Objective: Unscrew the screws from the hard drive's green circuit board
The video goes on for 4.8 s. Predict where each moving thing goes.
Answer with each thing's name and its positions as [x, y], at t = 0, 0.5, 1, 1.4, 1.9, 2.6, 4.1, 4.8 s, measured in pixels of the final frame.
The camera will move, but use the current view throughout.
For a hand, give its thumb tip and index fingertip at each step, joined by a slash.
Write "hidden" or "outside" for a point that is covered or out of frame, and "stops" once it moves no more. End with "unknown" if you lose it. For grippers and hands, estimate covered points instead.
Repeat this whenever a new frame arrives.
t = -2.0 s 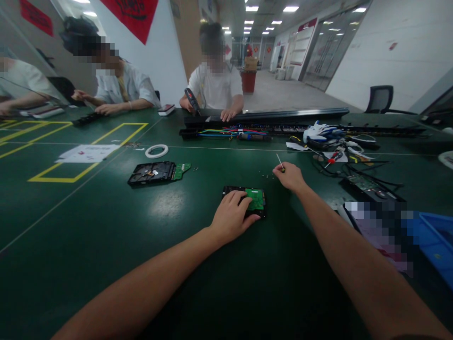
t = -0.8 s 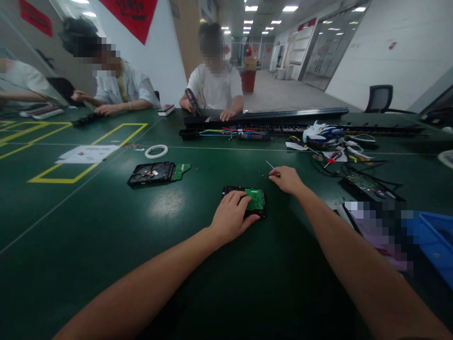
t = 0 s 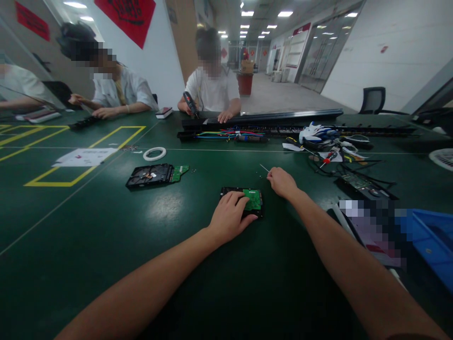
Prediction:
black hard drive with green circuit board: [243, 201] [243, 201] [245, 203] [244, 203] [248, 208] [248, 207] [249, 203] [253, 205]
yellow and black screwdriver: [271, 174] [276, 176] [279, 196] [279, 199] [282, 195] [282, 198] [290, 204] [292, 200]
left hand: [256, 215]/[251, 199] [256, 217]/[251, 199] [255, 220]/[251, 197] [250, 218]/[239, 186] [252, 229]/[247, 190] [250, 228]/[244, 190] [272, 229]/[252, 201] [246, 229]/[255, 212]
right hand: [269, 177]/[269, 176] [274, 178]/[274, 177] [277, 196]/[274, 195] [277, 200]/[275, 200] [279, 196]/[277, 197] [277, 198]/[276, 199] [272, 205]/[275, 204] [275, 195]/[277, 195]

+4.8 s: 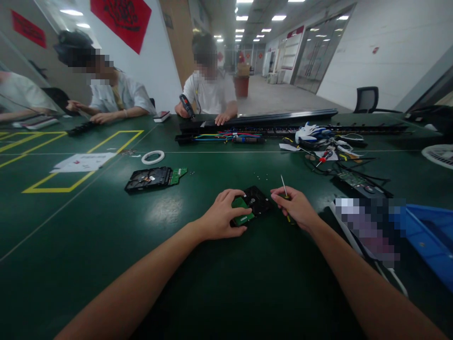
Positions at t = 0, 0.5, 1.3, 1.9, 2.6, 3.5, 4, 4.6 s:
black hard drive with green circuit board: [250, 205] [255, 205] [264, 220] stops
yellow and black screwdriver: [287, 199] [279, 195] [284, 198] [279, 198] [278, 200] [277, 202] [277, 202] [292, 195]
left hand: [244, 229]/[252, 212] [242, 228]/[255, 216] [245, 226]/[257, 220] [249, 221]/[260, 212] [247, 217]/[255, 207] [249, 222]/[259, 212] stops
right hand: [271, 195]/[273, 195] [266, 195]/[269, 198] [272, 206]/[273, 207] [266, 205]/[267, 206] [268, 204]/[267, 206] [266, 206]/[266, 208] [265, 206]/[266, 209] [283, 200]/[282, 187]

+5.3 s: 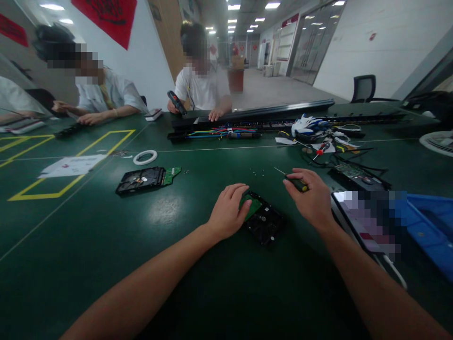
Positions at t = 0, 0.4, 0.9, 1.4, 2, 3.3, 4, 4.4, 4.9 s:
yellow and black screwdriver: [295, 182] [298, 176] [290, 176] [298, 174] [283, 183] stops
left hand: [249, 201]/[250, 186] [236, 194]/[238, 197] [233, 188]/[227, 202] [251, 213]/[255, 200] [258, 232]/[263, 210] stops
right hand: [287, 180]/[289, 177] [289, 179]/[304, 161] [285, 182]/[292, 160] [286, 182]/[307, 158] [275, 191]/[291, 166] [274, 193]/[287, 167] stops

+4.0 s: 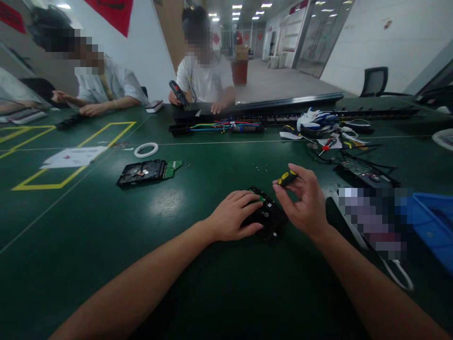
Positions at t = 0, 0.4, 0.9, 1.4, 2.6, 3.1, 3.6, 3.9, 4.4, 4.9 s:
left hand: [262, 228]/[265, 205] [262, 228]/[265, 205] [262, 227]/[265, 205] [262, 228]/[265, 205] [261, 227]/[266, 205] [261, 228]/[266, 206] [261, 227]/[266, 206] [261, 227]/[265, 205] [262, 229]/[265, 205] [267, 239]/[265, 205]

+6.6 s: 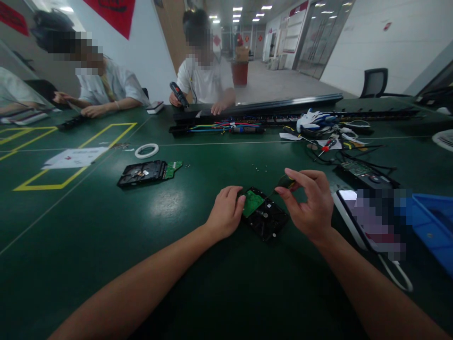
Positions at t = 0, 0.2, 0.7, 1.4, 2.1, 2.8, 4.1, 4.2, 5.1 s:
black hard drive with green circuit board: [263, 214] [262, 215] [262, 214] [261, 214] [260, 213] [262, 214] [255, 205] stops
yellow and black screwdriver: [283, 184] [283, 183] [284, 184] [283, 186] [282, 184] [281, 182] [272, 176] [271, 174] [271, 169]
left hand: [244, 197]/[245, 188] [243, 198]/[245, 190] [243, 199]/[246, 192] [242, 199]/[246, 193] [241, 199]/[246, 192] [244, 200]/[246, 192] [264, 233]/[270, 212] [265, 233]/[270, 211] [263, 227]/[268, 207]
right hand: [278, 187]/[285, 170] [281, 186]/[286, 170] [279, 188]/[288, 171] [276, 189]/[285, 171] [277, 188]/[284, 169] [280, 189]/[286, 167] [275, 180]/[273, 161] [275, 178]/[273, 159] [275, 174]/[277, 161]

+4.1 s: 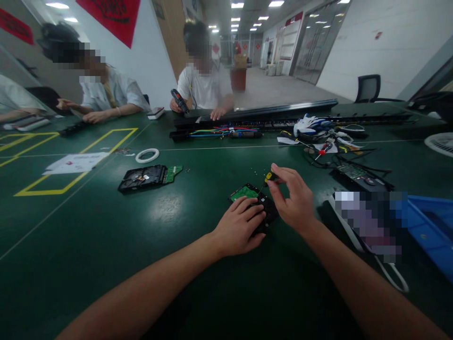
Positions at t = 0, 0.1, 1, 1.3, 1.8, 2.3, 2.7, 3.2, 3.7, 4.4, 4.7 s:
yellow and black screwdriver: [269, 179] [268, 178] [269, 173] [269, 175] [271, 177] [272, 178] [270, 178] [269, 175] [264, 172] [258, 172] [255, 174]
left hand: [263, 236]/[268, 215] [264, 235]/[268, 214] [262, 230]/[267, 210] [262, 231]/[266, 210] [261, 231]/[266, 210] [261, 231]/[266, 211] [256, 215]/[257, 196] [264, 183]/[269, 159] [268, 169]/[279, 163] [268, 172]/[273, 164] [263, 170]/[272, 164]
right hand: [272, 183]/[270, 165] [272, 182]/[270, 164] [272, 178]/[274, 165] [269, 185]/[275, 166] [267, 185]/[276, 167] [268, 184]/[276, 167] [268, 185]/[276, 164] [267, 184]/[273, 162] [270, 193]/[275, 177] [271, 201]/[272, 204] [269, 207]/[268, 209]

